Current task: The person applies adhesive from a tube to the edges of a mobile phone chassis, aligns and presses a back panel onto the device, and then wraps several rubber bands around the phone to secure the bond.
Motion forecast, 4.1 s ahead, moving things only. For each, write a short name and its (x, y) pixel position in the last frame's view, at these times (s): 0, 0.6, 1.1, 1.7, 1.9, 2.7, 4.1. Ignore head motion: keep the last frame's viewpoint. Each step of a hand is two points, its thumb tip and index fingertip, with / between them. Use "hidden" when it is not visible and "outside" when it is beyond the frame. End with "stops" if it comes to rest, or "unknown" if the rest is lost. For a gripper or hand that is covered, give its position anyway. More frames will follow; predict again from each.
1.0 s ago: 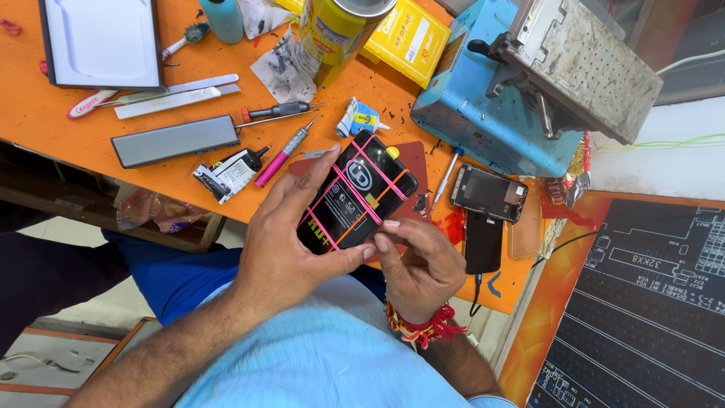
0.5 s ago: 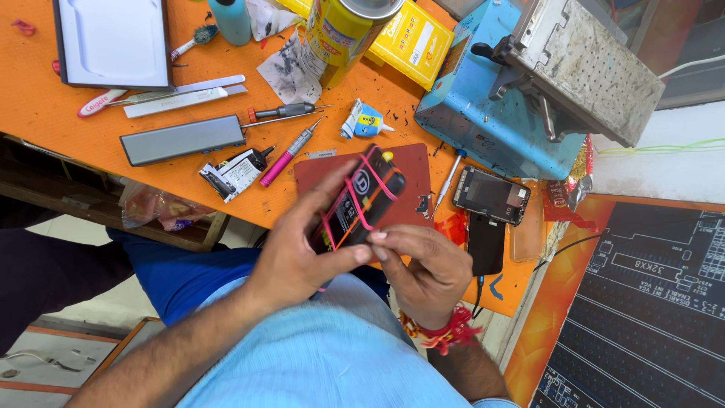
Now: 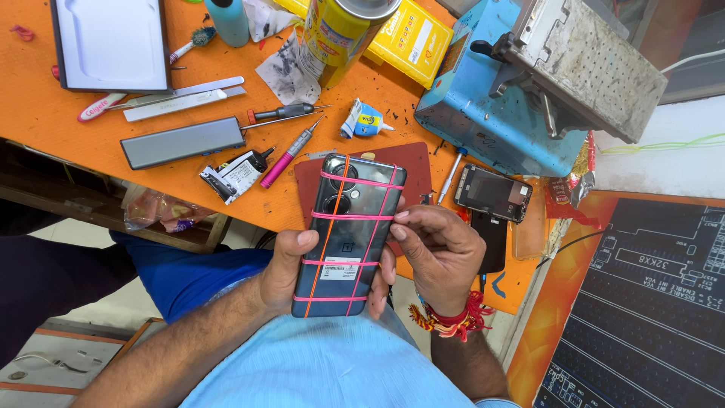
black phone wrapped in rubber bands: (347, 236) (409, 212) (426, 224) (424, 220) (425, 221) (430, 218) (435, 213)
stained white tissue: (287, 74) (287, 74) (301, 64) (303, 71) (300, 70) (327, 205) hidden
left hand: (308, 228)/(393, 245) (402, 267)/(389, 167) (301, 81)/(282, 33) (293, 85)/(285, 73) (290, 76)/(282, 64) (312, 207)/(321, 198) unknown
right hand: (398, 229)/(405, 218) (452, 210)/(398, 169) (484, 220)/(431, 179) (484, 215)/(430, 174) (484, 216)/(429, 174) (490, 213)/(436, 173) (500, 208)/(444, 164)

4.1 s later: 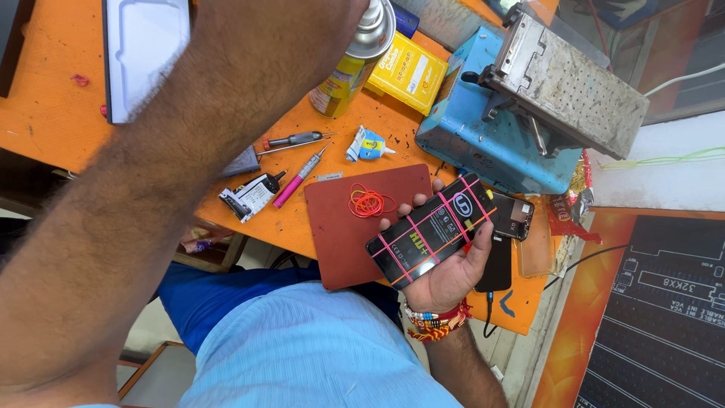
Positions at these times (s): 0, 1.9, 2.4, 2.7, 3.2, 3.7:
black phone wrapped in rubber bands: (432, 231) (450, 230) (462, 240) (455, 248) (448, 252) (462, 246)
stained white tissue: hidden hidden (363, 243) (404, 239) (394, 252) (375, 246)
right hand: (492, 225)/(438, 185) (491, 226)/(462, 189) (504, 242)/(480, 211) (489, 250)/(463, 220) (485, 253)/(459, 228) (504, 244)/(479, 217)

